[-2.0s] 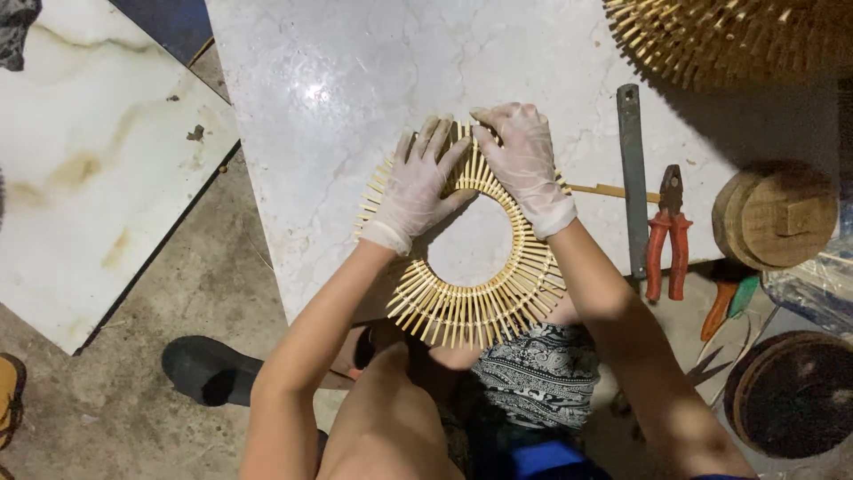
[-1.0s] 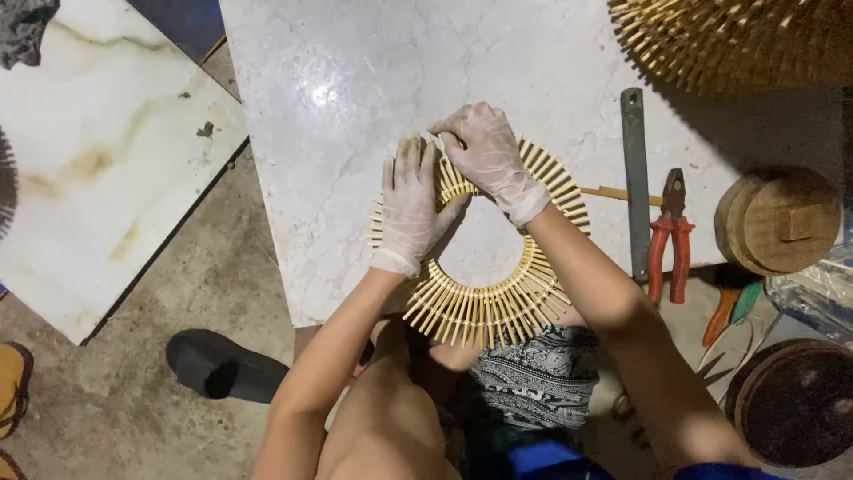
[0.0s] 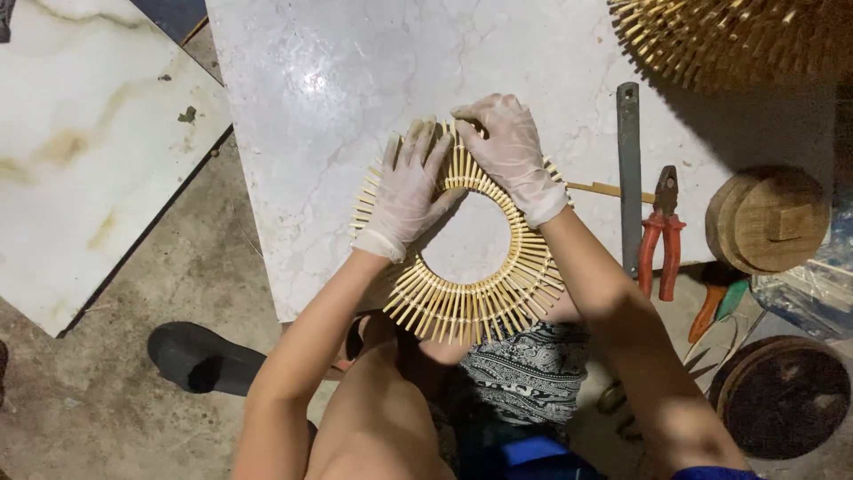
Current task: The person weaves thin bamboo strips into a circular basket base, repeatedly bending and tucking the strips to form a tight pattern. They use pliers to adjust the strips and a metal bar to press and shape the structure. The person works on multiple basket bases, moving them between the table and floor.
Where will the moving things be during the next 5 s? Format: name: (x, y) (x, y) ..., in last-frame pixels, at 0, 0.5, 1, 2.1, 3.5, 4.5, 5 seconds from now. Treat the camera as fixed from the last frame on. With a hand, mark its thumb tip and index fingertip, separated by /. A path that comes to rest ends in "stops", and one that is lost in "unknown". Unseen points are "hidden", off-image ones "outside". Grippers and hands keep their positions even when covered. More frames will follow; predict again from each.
left hand: (463, 192)/(444, 131) (460, 193)/(450, 133) (455, 200)/(424, 135) (466, 195)/(459, 133) (471, 194)/(466, 132) (463, 195)/(450, 135) (475, 194)/(463, 129)
right hand: (459, 127)/(456, 115) (467, 129)/(460, 117) (445, 134)/(442, 115) (474, 133)/(470, 123) (479, 134)/(477, 115) (458, 123)/(459, 121) (474, 126)/(474, 114)

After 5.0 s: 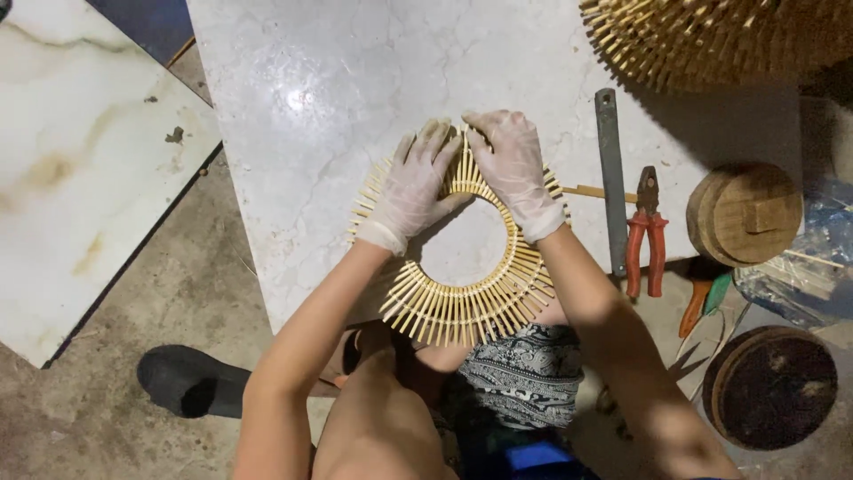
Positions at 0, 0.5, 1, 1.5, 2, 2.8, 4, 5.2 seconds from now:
left hand: (468, 198)/(456, 135) (467, 193)/(459, 138) (463, 197)/(441, 134) (460, 193)/(439, 133) (459, 196)/(442, 132) (479, 199)/(478, 143) (463, 185)/(449, 124) (462, 194)/(454, 135)
right hand: (466, 131)/(466, 120) (474, 129)/(465, 118) (453, 133)/(447, 117) (466, 128)/(453, 115) (482, 124)/(475, 110) (502, 121)/(500, 117) (465, 123)/(461, 113) (474, 126)/(475, 108)

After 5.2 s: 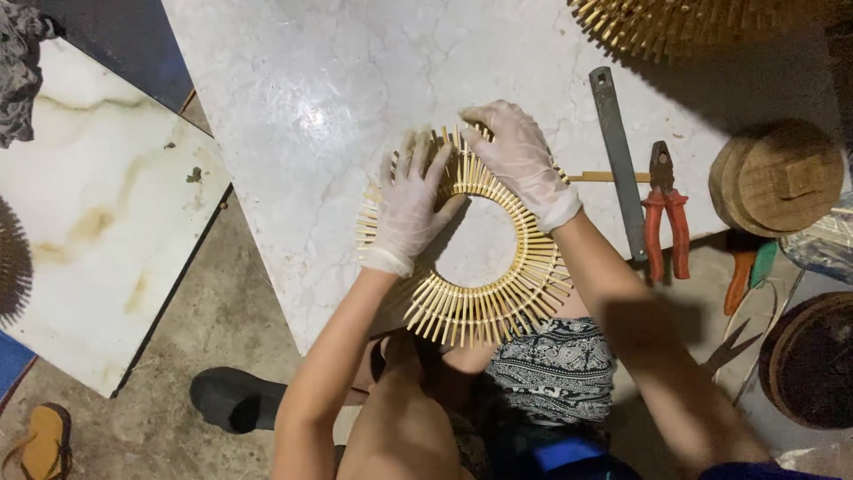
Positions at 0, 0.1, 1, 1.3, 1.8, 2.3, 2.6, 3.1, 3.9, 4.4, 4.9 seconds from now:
left hand: (462, 199)/(446, 142) (461, 198)/(450, 142) (468, 197)/(448, 135) (470, 197)/(458, 141) (471, 197)/(457, 139) (466, 200)/(439, 141) (465, 200)/(437, 142) (478, 198)/(466, 139) (479, 195)/(470, 137) (461, 203)/(426, 144) (454, 205)/(434, 145)
right hand: (465, 130)/(465, 111) (467, 129)/(463, 118) (478, 120)/(479, 121) (474, 127)/(472, 134) (470, 127)/(465, 124) (450, 130)/(443, 122) (453, 131)/(451, 127) (485, 131)/(482, 122) (497, 127)/(488, 116) (434, 141)/(428, 128) (446, 134)/(442, 111)

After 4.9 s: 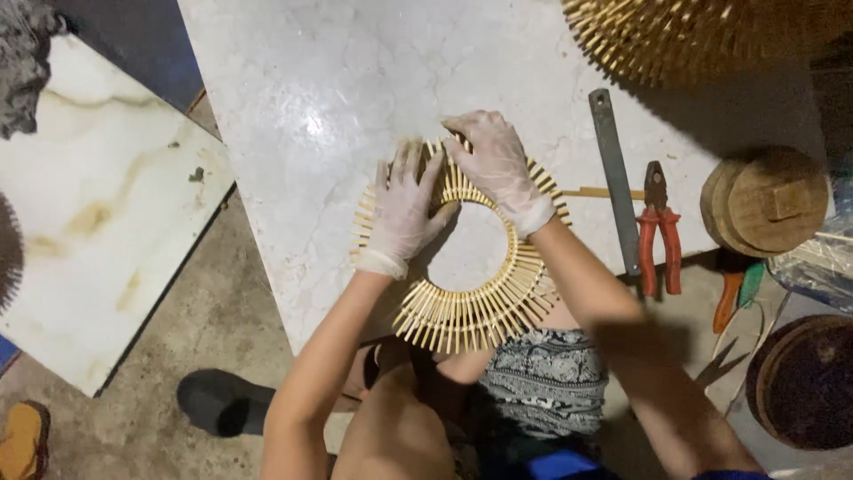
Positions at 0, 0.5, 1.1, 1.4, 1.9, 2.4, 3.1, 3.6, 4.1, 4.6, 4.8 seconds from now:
bamboo spoke ring basket base: (461, 245) (462, 242) (464, 244) (467, 247) (463, 248) (478, 248) (440, 230) (432, 230) (441, 223) (448, 223) (443, 226)
left hand: (455, 208)/(439, 148) (463, 205)/(448, 142) (451, 213)/(419, 155) (463, 206)/(436, 148) (469, 209)/(453, 149) (513, 305)/(513, 262) (318, 196)/(306, 181) (480, 270)/(476, 187) (391, 236)/(379, 205) (404, 252)/(387, 212) (396, 244)/(383, 206)
right hand: (450, 139)/(447, 116) (455, 140)/(451, 124) (487, 135)/(483, 120) (452, 146)/(443, 137) (475, 146)/(466, 133) (631, 166)/(617, 156) (494, 342)/(485, 356) (523, 320)/(490, 314) (491, 205)/(501, 188) (448, 174)/(470, 166) (453, 178)/(473, 177)

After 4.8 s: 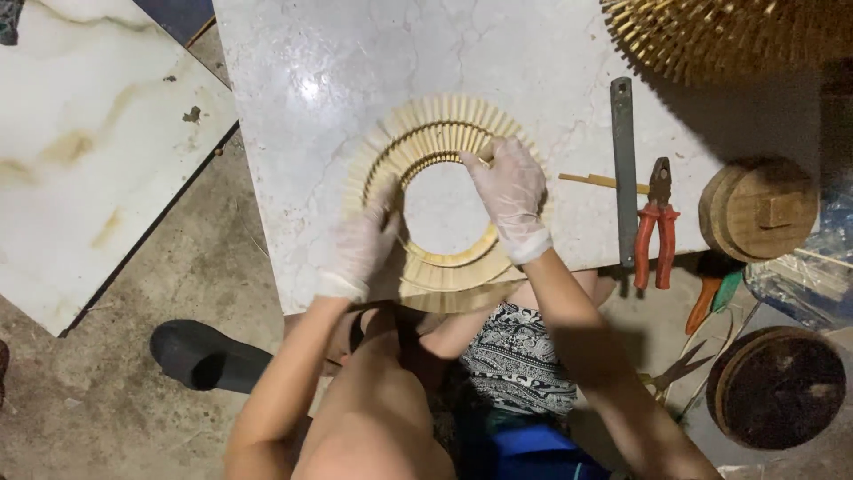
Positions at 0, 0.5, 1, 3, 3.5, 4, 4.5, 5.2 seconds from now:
round wooden mold with square knob: (765, 211) (765, 211) (765, 211) (765, 211) (765, 211) (765, 211) (765, 211) (732, 194)
left hand: (400, 219)/(390, 178) (501, 244)/(477, 154) (504, 287)/(486, 196) outside (14, 186)/(51, 189) (362, 38)/(325, 1) (422, 234)/(380, 143) (448, 199)/(422, 156)
right hand: (466, 156)/(486, 157) (504, 294)/(491, 312) (523, 272)/(494, 274) (581, 227)/(591, 204) (623, 232)/(632, 220) (758, 277)/(764, 261) (746, 281)/(765, 274) (716, 237)/(759, 216)

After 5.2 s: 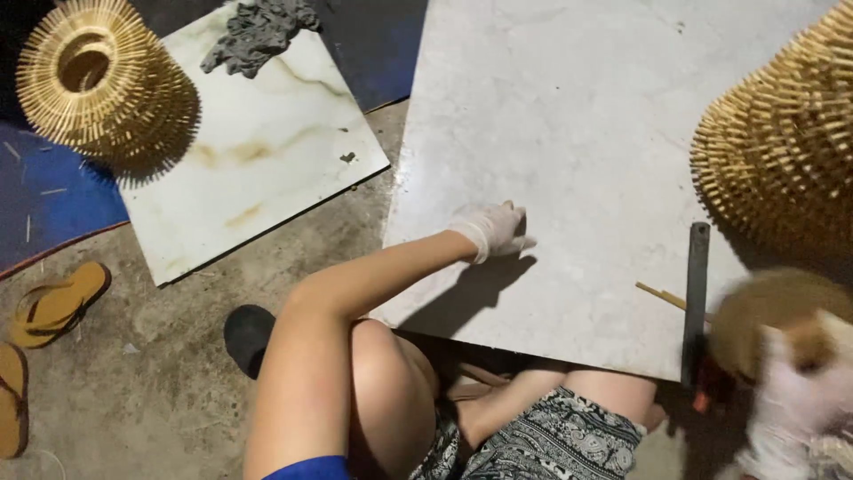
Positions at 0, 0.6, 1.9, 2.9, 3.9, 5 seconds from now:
round wooden mold with square knob: (784, 327) (533, 248) (535, 267) stops
flat gray metal bar: (696, 304) (696, 304) (674, 281) (638, 282) (628, 284) (621, 291)
left hand: (526, 250)/(514, 215) (539, 239)/(532, 191) (533, 217)/(533, 168) (259, 134)/(245, 148) (279, 130)/(269, 149) outside
right hand: (765, 344)/(807, 334) (590, 260)/(606, 236) (664, 305)/(660, 311) (629, 300)/(650, 303) (621, 302)/(639, 302) (616, 311)/(636, 312)

